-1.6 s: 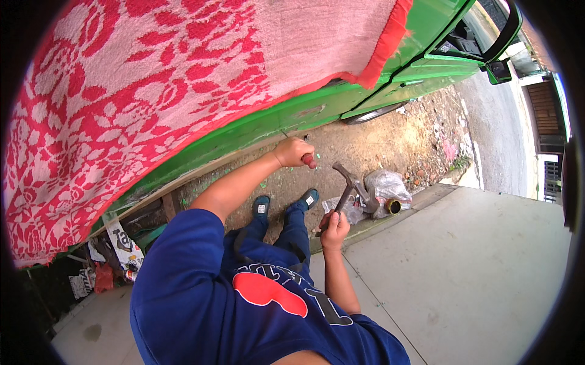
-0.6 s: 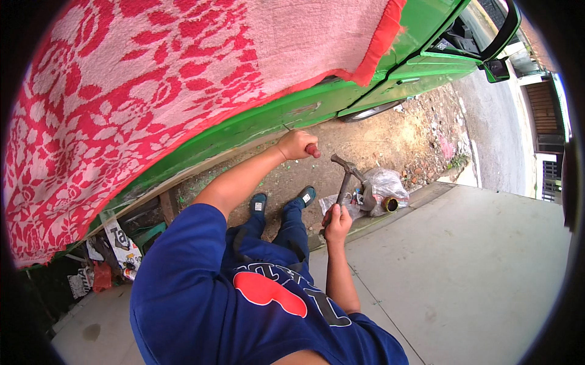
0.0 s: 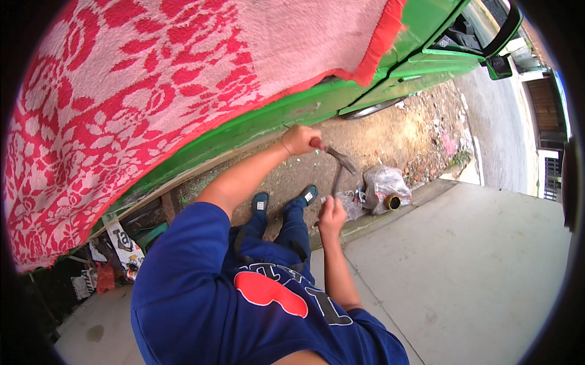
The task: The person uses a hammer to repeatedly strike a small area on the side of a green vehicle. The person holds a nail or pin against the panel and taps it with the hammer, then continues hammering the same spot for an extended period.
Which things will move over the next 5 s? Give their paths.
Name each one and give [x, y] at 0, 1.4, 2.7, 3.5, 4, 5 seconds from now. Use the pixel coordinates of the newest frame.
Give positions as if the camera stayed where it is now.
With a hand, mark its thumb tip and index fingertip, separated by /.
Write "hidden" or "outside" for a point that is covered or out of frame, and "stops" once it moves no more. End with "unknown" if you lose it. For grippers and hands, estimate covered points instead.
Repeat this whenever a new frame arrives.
metal claw hammer: [337, 176] [342, 179] [328, 180] [321, 145] [344, 121] [364, 133]
red-handled screwdriver: [314, 141] [311, 146] [246, 161] [207, 170] [233, 157] [276, 132]
left hand: [318, 143]/[311, 139] [318, 151]/[309, 145] [253, 159]/[245, 160] [217, 161]/[210, 167] [246, 153]/[238, 150] [289, 132]/[287, 128]
right hand: [333, 197]/[327, 205] [336, 199]/[329, 210] [325, 205]/[321, 215] [328, 170]/[330, 182] [355, 143]/[355, 154] [369, 156]/[368, 169]

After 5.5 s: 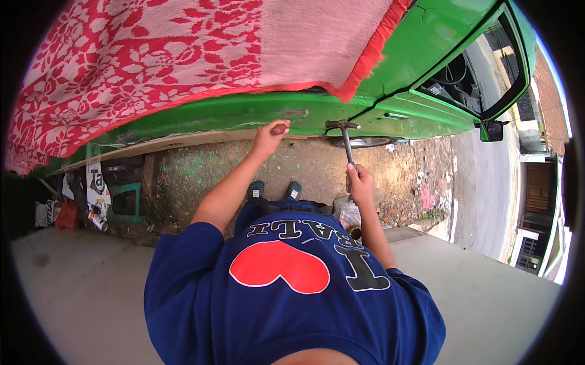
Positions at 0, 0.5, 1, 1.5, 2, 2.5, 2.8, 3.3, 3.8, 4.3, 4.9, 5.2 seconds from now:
metal claw hammer: [347, 144] [338, 140] [310, 128] [334, 127] [321, 131] [249, 126] [196, 130] [146, 132] [116, 128] [111, 133] [112, 145] [107, 154]
red-handled screwdriver: [279, 130] [279, 127] [288, 125] [281, 123] [279, 124] [203, 155] [161, 168] [126, 181] [107, 169] [104, 165] [105, 158] [104, 158]
left hand: [288, 131]/[287, 126] [289, 127]/[286, 122] [292, 127]/[290, 123] [290, 124]/[287, 120] [286, 126]/[283, 121] [209, 150]/[206, 149] [165, 163]/[162, 162] [127, 174]/[124, 174] [110, 163]/[107, 164] [107, 160]/[105, 160] stops
right hand: [348, 164]/[347, 176] [344, 159]/[346, 168] [328, 145]/[329, 140] [346, 150]/[344, 148] [333, 150]/[334, 148] [267, 141]/[269, 139] [213, 141]/[216, 137] [160, 138]/[164, 135] [130, 134]/[134, 133] [124, 140]/[128, 138] [122, 150]/[122, 144] [119, 156]/[118, 148]

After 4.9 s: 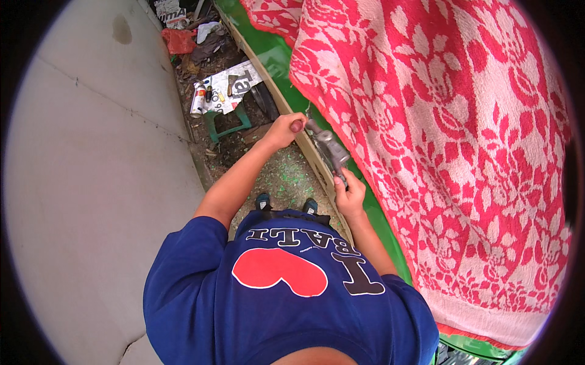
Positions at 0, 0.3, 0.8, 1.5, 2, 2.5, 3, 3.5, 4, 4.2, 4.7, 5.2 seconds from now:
metal claw hammer: [330, 153] [320, 151] [314, 146] [344, 122] [339, 125] [336, 119] [323, 124] [336, 122] [331, 125] [332, 122] [321, 126] [330, 123]
red-handled screwdriver: [298, 125] [297, 124] [294, 121] [289, 129] [290, 124] [294, 114] [296, 110] [304, 109] [293, 114] [294, 113] [297, 111] [300, 116]
left hand: [296, 128]/[300, 126] [299, 130]/[300, 126] [301, 126]/[300, 125] [299, 128]/[297, 125] [300, 124]/[298, 122] [302, 117]/[300, 114] [304, 115]/[301, 110] [310, 113]/[306, 109] [302, 115]/[299, 113] stops
right hand: [333, 175]/[336, 167] [328, 177]/[332, 167] [326, 172]/[330, 164] [345, 152]/[342, 149] [344, 153]/[343, 150] [343, 149]/[343, 145] [340, 148]/[341, 139] [344, 151]/[346, 141] [343, 153]/[343, 145] [342, 152]/[343, 145] [336, 149]/[338, 141] [342, 148]/[342, 141]

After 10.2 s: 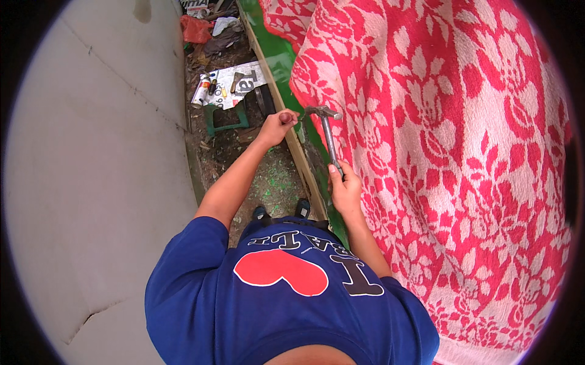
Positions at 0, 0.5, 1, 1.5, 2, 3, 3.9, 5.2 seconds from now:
red-handled screwdriver: [286, 118] [293, 119] [294, 119] [293, 117] [297, 122] [290, 117] [290, 120] [282, 123]

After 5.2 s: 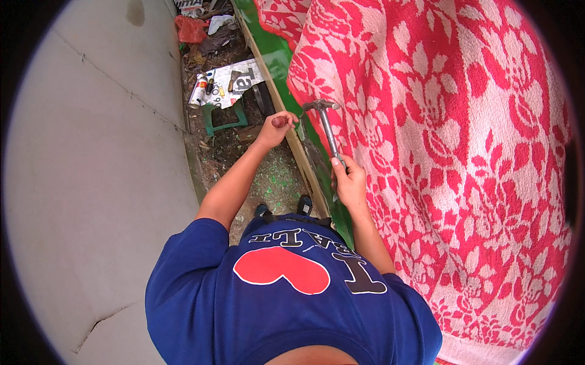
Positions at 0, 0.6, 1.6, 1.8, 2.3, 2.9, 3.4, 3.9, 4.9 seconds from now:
metal claw hammer: [328, 130] [322, 125] [335, 130] [331, 132] [322, 129] [312, 134] [320, 131] [316, 135] [335, 137]
red-handled screwdriver: [281, 121] [285, 117] [279, 120] [280, 119] [287, 117] [291, 116] [296, 114] [298, 116] [284, 120]
left hand: [291, 124]/[290, 125] [293, 122]/[293, 121] [288, 126]/[287, 123] [291, 124]/[290, 122] [294, 123]/[294, 121] [295, 123]/[301, 118] [299, 122]/[304, 119] [303, 123]/[307, 118] [292, 126]/[292, 123]

